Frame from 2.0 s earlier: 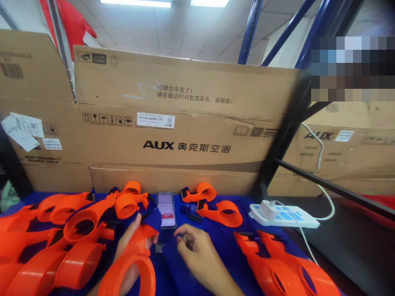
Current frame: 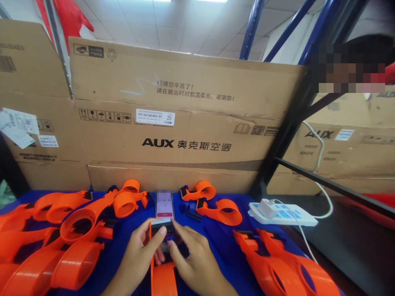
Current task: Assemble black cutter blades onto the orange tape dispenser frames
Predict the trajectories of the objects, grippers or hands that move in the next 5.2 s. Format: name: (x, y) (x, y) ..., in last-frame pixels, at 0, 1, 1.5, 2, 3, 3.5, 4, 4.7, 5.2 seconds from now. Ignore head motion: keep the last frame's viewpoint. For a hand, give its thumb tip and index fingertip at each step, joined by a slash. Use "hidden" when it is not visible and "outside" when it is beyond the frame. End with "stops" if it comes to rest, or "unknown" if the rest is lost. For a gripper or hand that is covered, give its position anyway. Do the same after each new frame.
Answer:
orange tape dispenser frame: (162, 273) (159, 276) (161, 276) (160, 278) (155, 285) (148, 281) (127, 261) (151, 255) (172, 242)
small blue plastic clip: (172, 230) (169, 231) (189, 222) hidden hidden hidden hidden hidden hidden
silver metal cutter blade: (160, 221) (160, 222) (160, 223) (160, 224) (165, 229) (169, 227) (159, 248) hidden hidden
left hand: (167, 227)/(167, 230) (164, 226)/(165, 236) (165, 225)/(165, 228) (168, 228)/(167, 229) (168, 228)/(169, 233) (163, 224)/(162, 232) (133, 203)/(140, 217) (138, 204)/(146, 215) (135, 204)/(153, 206)
right hand: (173, 239)/(168, 216) (174, 243)/(167, 223) (190, 217)/(189, 231) (173, 239)/(167, 223) (172, 231)/(169, 231) (178, 226)/(179, 232) (163, 252)/(161, 258) (169, 246)/(163, 231) (177, 240)/(172, 217)

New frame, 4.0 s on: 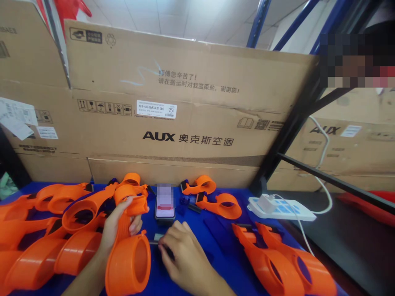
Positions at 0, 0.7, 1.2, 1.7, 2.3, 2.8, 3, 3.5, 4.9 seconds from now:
orange tape dispenser frame: (128, 251) (151, 245) (170, 232) (179, 240) (145, 263) (133, 225) stops
orange tape dispenser frame: (128, 192) (128, 192) (128, 192) (133, 196) (125, 190) (120, 191) (128, 202) (172, 237) (155, 270)
translucent blue plastic flap: hidden hidden hidden hidden hidden (145, 187) (155, 197) (180, 214) (163, 241)
small blue plastic clip: hidden hidden hidden hidden hidden (152, 168) (162, 175) (197, 200) (171, 215)
black blade cover: hidden hidden hidden hidden (144, 176) (144, 162) (154, 168) (185, 193) (158, 213)
silver metal cutter blade: hidden hidden hidden hidden hidden hidden hidden (187, 188) (158, 207)
left hand: (134, 195)/(141, 209) (139, 197)/(147, 207) (136, 196)/(154, 199) (138, 203)/(138, 187) (127, 192)/(124, 183) (120, 191)/(114, 182) (128, 201)/(121, 194) (167, 266)/(163, 231) (157, 215)/(162, 212)
right hand: (164, 242)/(161, 248) (170, 237)/(164, 222) (178, 232)/(173, 209) (188, 212)/(175, 215) (155, 238)/(148, 245) (147, 251)/(145, 221) (168, 224)/(159, 214) (186, 211)/(184, 223) (174, 225)/(173, 247)

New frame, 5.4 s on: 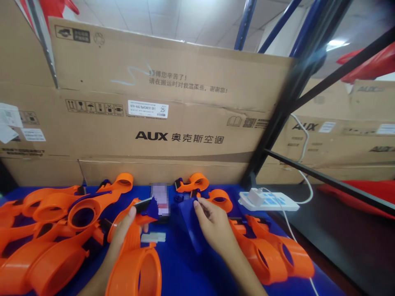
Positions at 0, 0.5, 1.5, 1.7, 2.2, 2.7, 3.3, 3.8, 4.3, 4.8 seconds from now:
orange tape dispenser frame: hidden hidden (156, 265) (160, 265) (160, 270) (158, 270) (156, 269) (155, 269) (151, 269) (146, 270)
translucent blue plastic flap: (190, 225) (188, 239) hidden hidden hidden hidden hidden hidden hidden hidden
small blue plastic clip: hidden hidden (169, 219) (169, 220) (169, 225) (165, 221) (167, 226) (169, 224) (180, 220) (190, 203)
right hand: (191, 202)/(191, 213) (178, 226)/(176, 218) (173, 230)/(174, 205) (169, 231)/(167, 210) (170, 231)/(161, 219) (169, 232)/(164, 207) (169, 232)/(164, 209) (170, 232)/(163, 214) (179, 219)/(170, 220) (192, 204)/(188, 199)

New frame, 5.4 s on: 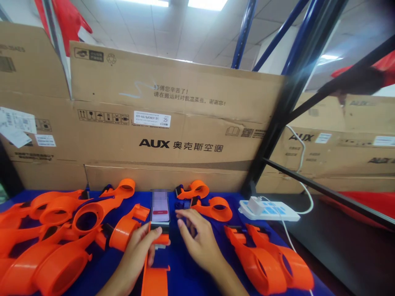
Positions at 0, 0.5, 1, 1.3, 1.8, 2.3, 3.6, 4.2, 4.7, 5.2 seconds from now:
orange tape dispenser frame: (154, 275) (145, 263) (152, 269) (156, 279) (145, 267) (144, 263) (149, 253) (131, 249) (133, 218) (133, 218)
orange tape dispenser frame: (122, 189) (122, 189) (122, 189) (122, 189) (122, 189) (122, 189) (125, 188) (121, 174) (144, 198) (178, 247)
translucent blue plastic flap: hidden hidden hidden hidden hidden hidden hidden (127, 188) (160, 203) (182, 220)
black blade cover: (161, 229) (177, 216) (170, 225) (168, 225) (164, 227) (164, 227) (164, 227) (164, 227) hidden hidden
black blade cover: hidden hidden hidden hidden hidden hidden hidden hidden (142, 170) (178, 198)
silver metal cutter blade: hidden (148, 212) (155, 219) (166, 229) (182, 210) (159, 243) hidden hidden hidden hidden
left hand: (162, 224)/(163, 231) (149, 213)/(156, 228) (158, 222)/(158, 228) (170, 232)/(169, 240) (149, 219)/(151, 226) (149, 216)/(156, 226) (126, 187)/(121, 183) (109, 174)/(108, 174) (128, 197)/(139, 183) (157, 236)/(178, 226)
right hand: (180, 219)/(176, 211) (180, 221)/(177, 216) (176, 223)/(171, 221) (169, 228)/(169, 233) (188, 213)/(188, 217) (168, 242)/(165, 243) (155, 254)/(157, 241) (132, 252)/(140, 239) (137, 226)/(138, 222) (188, 195)/(179, 191)

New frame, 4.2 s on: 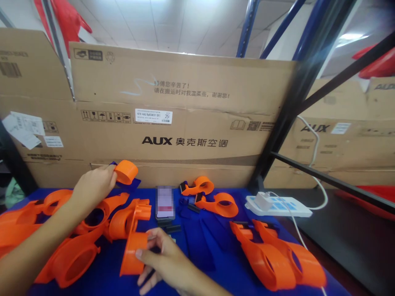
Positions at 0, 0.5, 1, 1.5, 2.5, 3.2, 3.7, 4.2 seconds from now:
orange tape dispenser frame: (135, 245) (136, 215) stops
orange tape dispenser frame: (125, 173) (147, 196) (182, 243) (181, 243) (160, 257) (154, 261) (149, 258) (158, 262)
translucent blue plastic flap: (131, 186) (163, 200) (185, 217) (177, 220) (163, 236) (163, 235) (193, 232) (198, 243)
small blue plastic clip: hidden hidden hidden (187, 201) (172, 214) (168, 213) (162, 210) (170, 218)
black blade cover: hidden (144, 168) (181, 196) (177, 198) (162, 213) (159, 211) (154, 208) (161, 216)
silver metal cutter blade: hidden hidden (181, 192) (177, 194) (162, 209) (158, 207) (159, 209) (160, 212)
left hand: (113, 173)/(112, 173) (131, 195)/(141, 181) (161, 233)/(181, 223) (159, 215)/(161, 200) (163, 214)/(166, 212) (156, 211)/(158, 211) (151, 204)/(154, 212) (162, 216)/(161, 225)
right hand: (137, 248)/(145, 235) (142, 223)/(142, 219) (191, 192)/(182, 189) (178, 211)/(176, 192) (167, 224)/(173, 239) (166, 223)/(171, 235) (196, 203)/(194, 200) (197, 219)/(196, 216)

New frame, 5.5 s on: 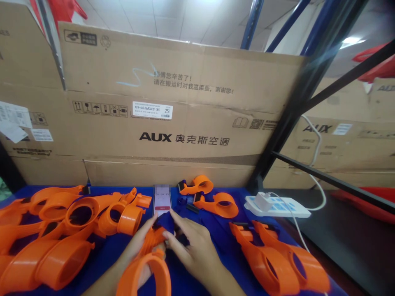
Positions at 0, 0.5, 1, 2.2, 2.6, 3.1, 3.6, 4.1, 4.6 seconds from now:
orange tape dispenser frame: (145, 268) (147, 265) hidden (161, 269) (163, 271) (160, 269) (143, 267) (145, 269) (157, 280)
small blue plastic clip: (166, 222) (166, 223) (164, 221) (202, 205) (193, 202) hidden hidden hidden hidden
black blade cover: hidden hidden hidden (158, 218) (160, 220) (172, 218) (172, 224) (169, 224) hidden
silver metal cutter blade: hidden hidden hidden (156, 214) (159, 215) (156, 214) (152, 210) (153, 211) (168, 227)
right hand: (168, 233)/(167, 208) (174, 233)/(166, 217) (172, 231)/(165, 214) (206, 203)/(202, 207) (198, 205)/(193, 201) (177, 222)/(171, 214) (183, 224)/(177, 218) (178, 226)/(172, 219) (169, 226)/(166, 225)

